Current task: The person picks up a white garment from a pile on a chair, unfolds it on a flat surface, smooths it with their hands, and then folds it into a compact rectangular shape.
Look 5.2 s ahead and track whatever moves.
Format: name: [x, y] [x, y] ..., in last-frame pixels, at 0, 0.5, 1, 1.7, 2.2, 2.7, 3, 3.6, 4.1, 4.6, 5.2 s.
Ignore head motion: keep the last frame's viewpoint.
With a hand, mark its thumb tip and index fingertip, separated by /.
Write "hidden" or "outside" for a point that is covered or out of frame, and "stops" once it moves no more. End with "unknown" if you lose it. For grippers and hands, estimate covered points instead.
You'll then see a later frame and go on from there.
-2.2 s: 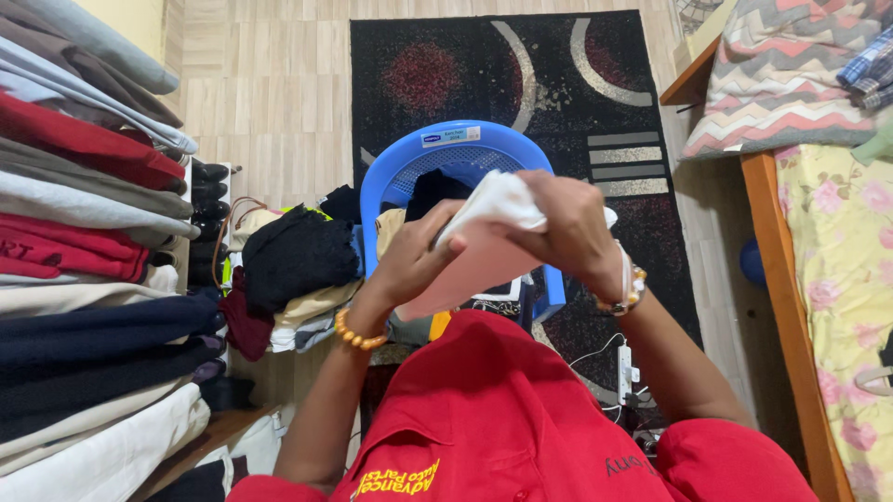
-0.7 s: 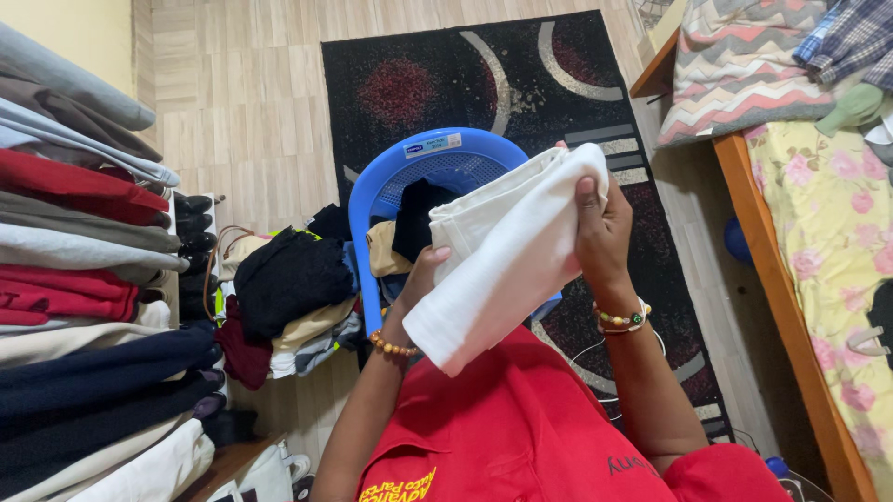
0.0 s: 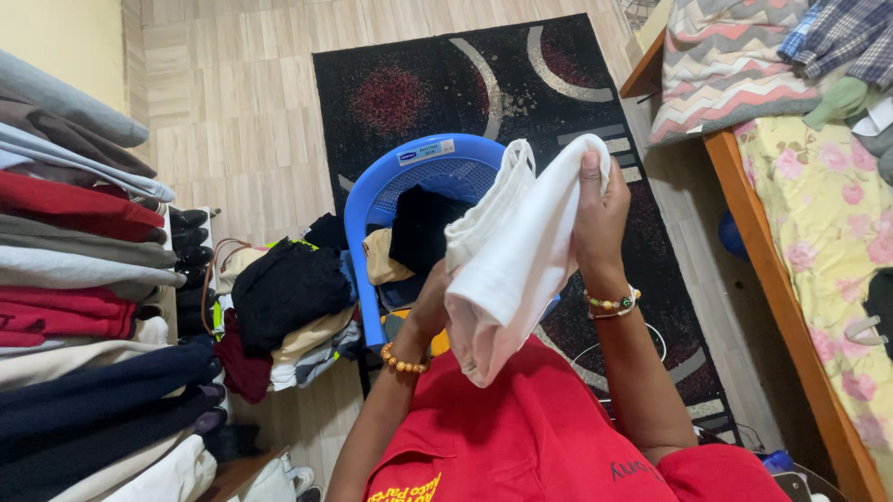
white folded garment: [516, 254] [518, 254] [536, 264] [520, 284] [521, 269] [469, 285] [459, 245] [465, 265] [476, 273] [478, 278] [441, 373]
left hand: [465, 265]/[488, 248] [471, 260]/[496, 245] [483, 274]/[503, 249] [511, 326]/[504, 231] [481, 280]/[477, 235] [391, 258]/[402, 238] [356, 239]/[376, 221] [320, 265]/[400, 253] [343, 254]/[422, 248] [427, 317]/[419, 294] [380, 441]/[400, 422]
right hand: [590, 155]/[573, 153] [534, 212]/[526, 188] [523, 275]/[515, 271] [535, 215]/[533, 237] [467, 237]/[477, 212] [560, 250]/[520, 204] [581, 256]/[542, 191] [539, 233]/[529, 203] [538, 209]/[521, 181] [534, 207]/[513, 205] [456, 289]/[441, 286]

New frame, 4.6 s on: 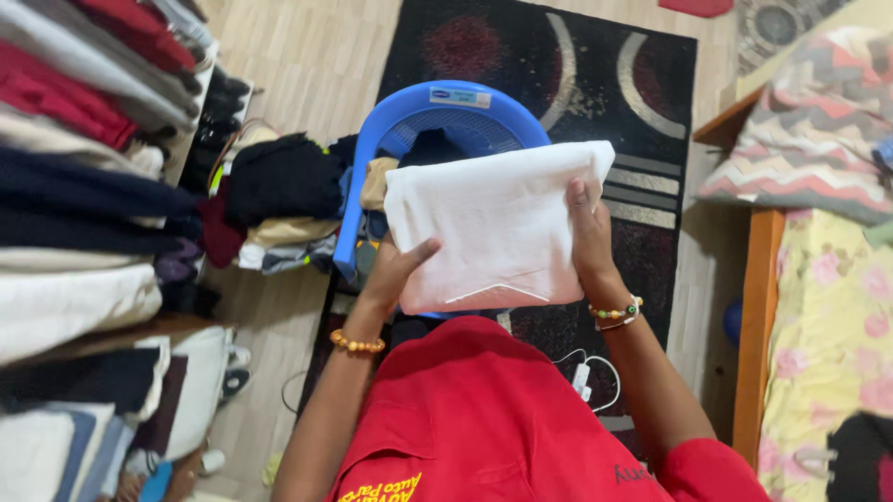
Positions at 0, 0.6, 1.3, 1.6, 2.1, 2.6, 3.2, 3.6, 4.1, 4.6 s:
white folded garment: [491, 227] [412, 295] [315, 398] [276, 411] [177, 423] [117, 465] [117, 448] [70, 441] [82, 435] [83, 433]
left hand: [426, 236]/[428, 216] [328, 322]/[352, 321] [223, 465]/[268, 459] [186, 491]/[234, 490] outside/[156, 498] outside outside/[94, 499] [10, 496]/[26, 492] [23, 486]/[30, 491] [36, 487]/outside
right hand: [580, 184]/[560, 177] [467, 221]/[452, 219] [338, 317]/[343, 300] [286, 321]/[300, 313] [185, 343]/[202, 315] [115, 417]/[138, 364] [101, 402]/[126, 373] [70, 392]/[98, 372] [86, 382]/[118, 370] [77, 383]/[107, 371]

